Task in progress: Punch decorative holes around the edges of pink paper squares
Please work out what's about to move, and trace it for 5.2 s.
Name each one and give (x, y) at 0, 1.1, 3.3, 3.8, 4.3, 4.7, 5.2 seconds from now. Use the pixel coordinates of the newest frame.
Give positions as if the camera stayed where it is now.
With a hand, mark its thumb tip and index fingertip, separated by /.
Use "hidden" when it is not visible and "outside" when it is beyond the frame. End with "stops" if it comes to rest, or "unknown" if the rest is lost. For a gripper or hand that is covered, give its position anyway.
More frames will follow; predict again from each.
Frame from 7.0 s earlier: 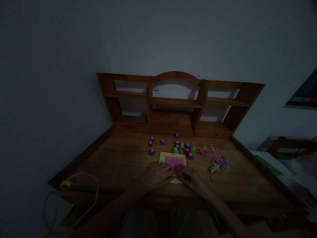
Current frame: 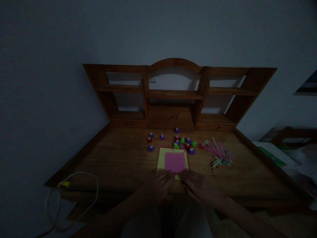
left hand: (168, 188)/(176, 177) (179, 195)/(184, 178) unknown
right hand: (188, 188)/(179, 177) (193, 189)/(186, 179) (163, 173)/(164, 173) (166, 174)/(166, 173) (167, 175)/(167, 173) (169, 177)/(168, 173) (172, 178)/(170, 174)

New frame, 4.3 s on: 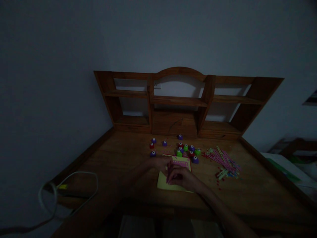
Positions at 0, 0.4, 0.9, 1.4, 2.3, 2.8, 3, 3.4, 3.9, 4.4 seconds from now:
pink hole-punched paper strip: hidden hidden (169, 182) (170, 183) (177, 186) (172, 185) (172, 186) (179, 188) stops
left hand: (171, 173)/(170, 167) (168, 179)/(169, 172) (168, 179)/(170, 171) (167, 179)/(170, 170) (166, 178)/(170, 169) (169, 183)/(171, 169) stops
right hand: (170, 185)/(169, 183) (172, 188)/(170, 184) (175, 189)/(173, 184) (175, 188)/(175, 186) (178, 188)/(176, 184) (178, 189)/(176, 184) (178, 186)/(177, 184) (180, 187)/(178, 183) (184, 192)/(180, 184) (185, 191)/(184, 188)

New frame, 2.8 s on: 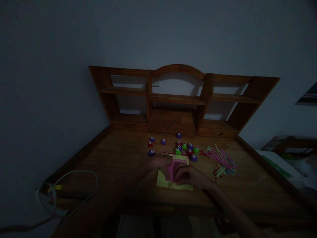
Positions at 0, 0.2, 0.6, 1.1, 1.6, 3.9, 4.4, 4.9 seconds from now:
pink hole-punched paper strip: (171, 183) (172, 184) (179, 186) (183, 186) (181, 185) hidden hidden hidden
left hand: (168, 181)/(170, 167) (168, 181)/(169, 168) (167, 180)/(171, 167) (167, 181)/(171, 165) (168, 181)/(171, 166) (177, 183)/(183, 177) (178, 179)/(182, 178) (168, 170)/(171, 171)
right hand: (178, 187)/(176, 182) (177, 184)/(176, 183) (180, 185)/(177, 182) (184, 190)/(179, 182) (185, 189)/(183, 186) (230, 162)/(230, 157) (214, 170)/(211, 165) (181, 189)/(179, 176)

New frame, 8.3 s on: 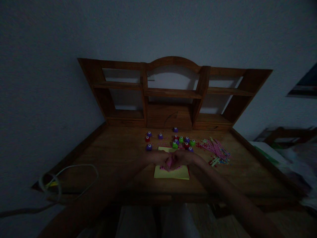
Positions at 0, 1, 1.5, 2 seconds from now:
left hand: (169, 171)/(167, 167) (173, 172)/(170, 163) (162, 173)/(168, 161) unknown
right hand: (173, 170)/(172, 166) (184, 171)/(181, 166) (184, 170)/(183, 165) (171, 170)/(172, 164)

